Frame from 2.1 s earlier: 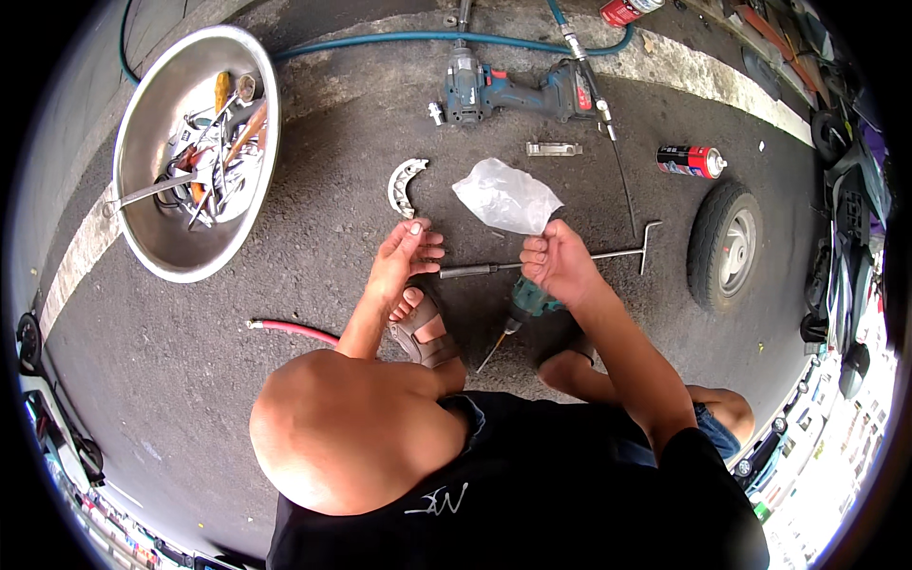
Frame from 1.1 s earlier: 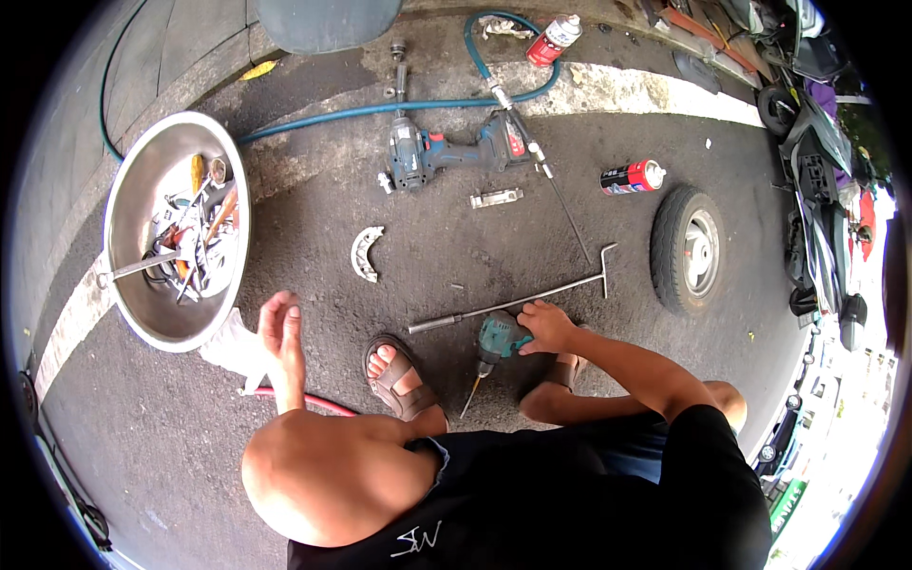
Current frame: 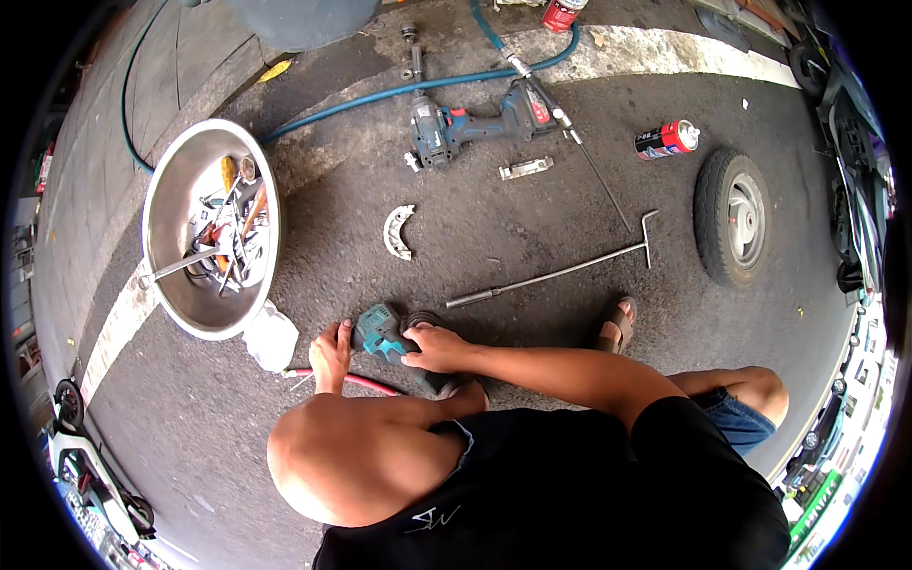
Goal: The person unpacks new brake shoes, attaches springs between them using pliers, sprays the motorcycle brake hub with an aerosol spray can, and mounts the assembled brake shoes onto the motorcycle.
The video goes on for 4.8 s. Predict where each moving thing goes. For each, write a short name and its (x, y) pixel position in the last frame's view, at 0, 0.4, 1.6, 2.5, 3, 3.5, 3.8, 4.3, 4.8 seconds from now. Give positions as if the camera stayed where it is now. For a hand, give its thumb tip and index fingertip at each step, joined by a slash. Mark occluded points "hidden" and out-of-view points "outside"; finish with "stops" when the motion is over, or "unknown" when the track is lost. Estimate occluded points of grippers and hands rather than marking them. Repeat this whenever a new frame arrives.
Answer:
teal cordless driver with bit: (383, 333) (363, 329) stops
curved metal brake shoe: (393, 232) (393, 232) (426, 283) (436, 290) (439, 268) (427, 266) (436, 290) (447, 287) (446, 284)
curved metal brake shoe: (526, 168) (526, 168) (502, 179) (493, 276) (487, 282) (485, 276) (489, 273) (485, 267) (478, 259)
left hand: (345, 321)/(341, 336) (387, 246)/(369, 230) (422, 271)/(425, 260) (456, 270)/(451, 262) (451, 272)/(446, 258) (444, 268)/(438, 258) (432, 263)/(440, 254) (447, 273)/(453, 243) (449, 263)/(454, 248)
right hand: (402, 360)/(411, 342) (479, 268)/(482, 263) (499, 191)/(496, 183) (476, 241)/(464, 258) (476, 238)/(462, 257) (460, 257)/(460, 260) (467, 257)/(465, 255) stops

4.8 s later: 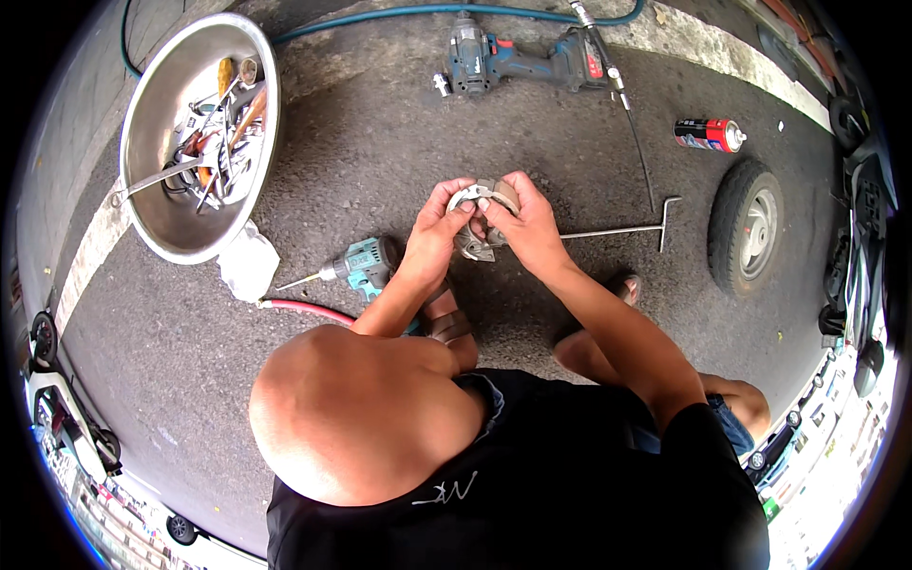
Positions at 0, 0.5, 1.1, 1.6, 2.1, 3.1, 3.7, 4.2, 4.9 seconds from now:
curved metal brake shoe: (463, 225) (463, 237) (452, 250) (446, 232) (446, 215) (484, 223) (449, 217) (453, 211) (445, 203)
curved metal brake shoe: (503, 204) (517, 231) (510, 243) (491, 205) (459, 150) (455, 164) (509, 200) (491, 208) (412, 203)
left hand: (471, 202)/(478, 186) (479, 207)/(481, 183) (471, 214)/(476, 192) (445, 181)/(453, 172) (396, 156)/(425, 158) (452, 208)/(448, 165) (451, 177)/(458, 169) (456, 185)/(471, 171) (434, 177)/(470, 183)
right hand: (486, 201)/(492, 196) (491, 203)/(485, 203) (482, 205)/(475, 212) (492, 196)/(478, 187) (492, 191)/(492, 186) (495, 180)/(489, 177) (504, 182)/(499, 178) (508, 198)/(502, 194) (505, 194)/(498, 186)

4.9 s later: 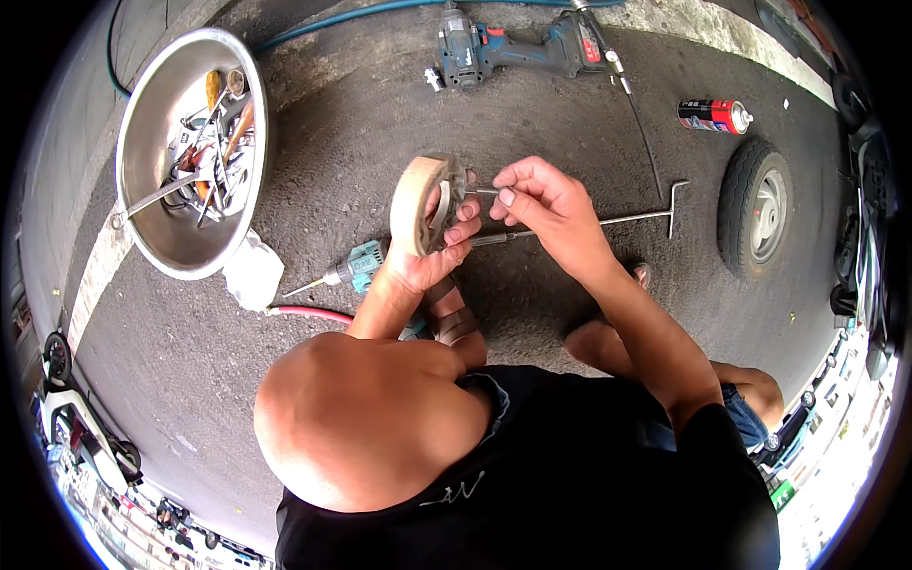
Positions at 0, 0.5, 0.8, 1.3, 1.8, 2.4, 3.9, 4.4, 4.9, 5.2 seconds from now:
curved metal brake shoe: (446, 202) (457, 209) (461, 202) (460, 205) (449, 201) (469, 214) (466, 218) (472, 222) (474, 231) (476, 229)
curved metal brake shoe: (412, 204) (400, 198) (403, 194) (412, 192) (428, 190) (419, 205) (415, 200) (430, 199) stops
small metal spring: (482, 191) (465, 178) (454, 170) hidden hidden (461, 188) (462, 184) (468, 190) (471, 197) (475, 199)
left hand: (432, 177)/(470, 180) (433, 182)/(475, 189) (437, 179)/(477, 183) (438, 181)/(474, 191) (430, 176)/(456, 178) (445, 190)/(475, 188) (458, 190)/(452, 171) (458, 190)/(453, 171) (464, 197)/(459, 176) (464, 195)/(460, 179)
right hand: (506, 191)/(499, 182) (475, 180)/(476, 171) (467, 166)/(461, 156) (464, 188)/(457, 173) (458, 187)/(456, 177) (480, 189)/(486, 169) (477, 192)/(482, 179) (478, 197)/(481, 184) (481, 206)/(482, 188) (484, 204)/(482, 181)

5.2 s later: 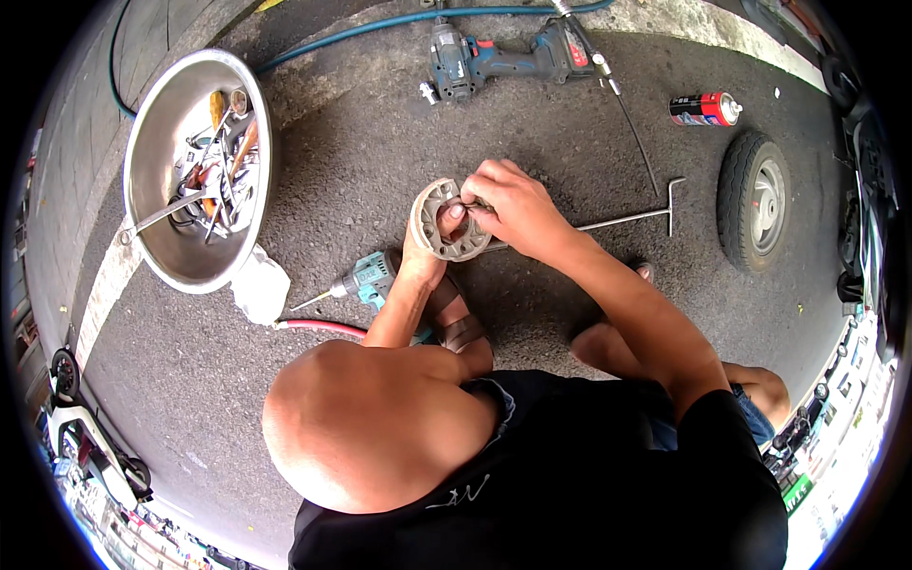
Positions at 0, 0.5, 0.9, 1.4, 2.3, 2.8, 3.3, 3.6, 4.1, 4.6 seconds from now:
curved metal brake shoe: (473, 237) (467, 227) (480, 240) (484, 248) (482, 254) (477, 254) (489, 256) (489, 263) (489, 262) (473, 257)
curved metal brake shoe: (426, 217) (415, 220) (425, 234) (433, 242) (429, 245) (425, 244) (504, 202) (505, 207) (504, 211) (509, 231)
small metal spring: (470, 207) (446, 201) (460, 211) hidden hidden hidden (463, 219) (470, 220) (479, 223) hidden
left hand: (459, 204)/(455, 189) (447, 207)/(443, 198) (450, 218)/(448, 213) (458, 232)/(451, 219) (459, 232)/(447, 219) (457, 233)/(440, 215) (462, 225)/(468, 218) (469, 221)/(470, 219) (479, 227)/(476, 224) (476, 225)/(471, 204)
right hand: (480, 211)/(476, 189) (471, 220)/(465, 198) (480, 217)/(471, 199) (484, 222)/(476, 205) (476, 220)/(469, 208) (469, 216)/(465, 207) (477, 225)/(457, 230) (483, 234)/(471, 231) (498, 220)/(485, 196) (497, 223)/(485, 198)

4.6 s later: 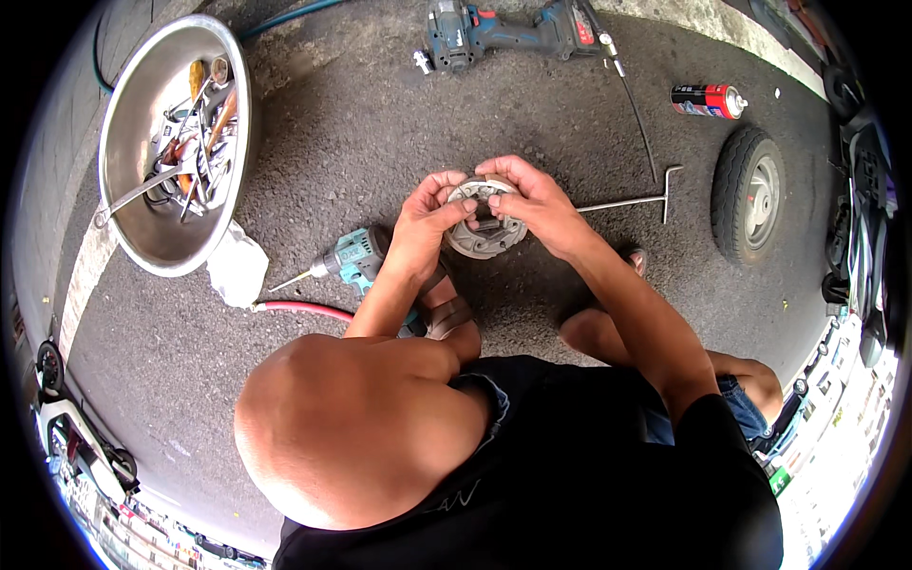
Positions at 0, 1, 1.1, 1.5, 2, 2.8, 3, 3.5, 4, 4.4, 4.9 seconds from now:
curved metal brake shoe: (465, 235) (406, 220) (404, 213) (363, 177) (365, 201) (767, 94) (839, 234) hidden outside outside (557, 38)
curved metal brake shoe: (504, 209) (442, 189) (442, 187) (374, 125) (373, 149) outside (794, 66) hidden outside outside outside
long-nozzle air blow gun on blue hose: (598, 30) (598, 30) (598, 30) (598, 30) (602, 37) outside outside stops
left hand: (469, 202)/(465, 180) (416, 191)/(413, 165) (411, 190)/(407, 164) (346, 149)/(339, 125) (347, 171)/(336, 151) unknown
right hand: (492, 200)/(480, 174) (432, 184)/(432, 158) (429, 180)/(428, 154) (460, 80)/(465, 68) (650, 131)/(656, 116) (480, 18)/(486, 33) (385, 70)/(384, 66) outside outside outside outside

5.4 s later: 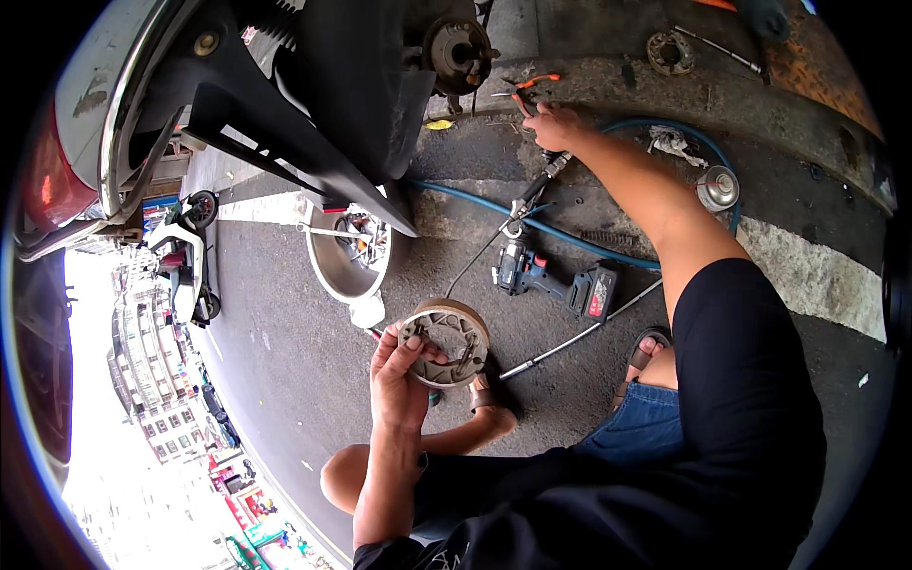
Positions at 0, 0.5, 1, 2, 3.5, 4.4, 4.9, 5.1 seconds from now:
curved metal brake shoe: (440, 369) (461, 331) (442, 337) (440, 347) (462, 361) (481, 349) (491, 346) (490, 343)
curved metal brake shoe: (450, 316) (470, 280) (443, 283) (430, 285) (454, 306) (469, 289) (483, 287) (479, 286)
orange-handled pliers: (523, 91) (528, 139) (500, 234) (425, 373) (454, 364) (463, 358) (477, 361) (475, 364)
left hand: (416, 336)/(411, 327) (441, 303)/(436, 291) (420, 310)/(412, 293) (410, 316)/(400, 296) (446, 329)/(435, 304) (466, 310)/(451, 287) (476, 302)/(460, 284) (477, 300)/(461, 284)
right hand: (539, 132)/(528, 122) (539, 114)/(533, 113) (549, 252)/(571, 229) (509, 342)/(500, 331) (533, 346)/(537, 336) (547, 344)/(553, 346) (558, 343)/(565, 347) (558, 344)/(565, 348)

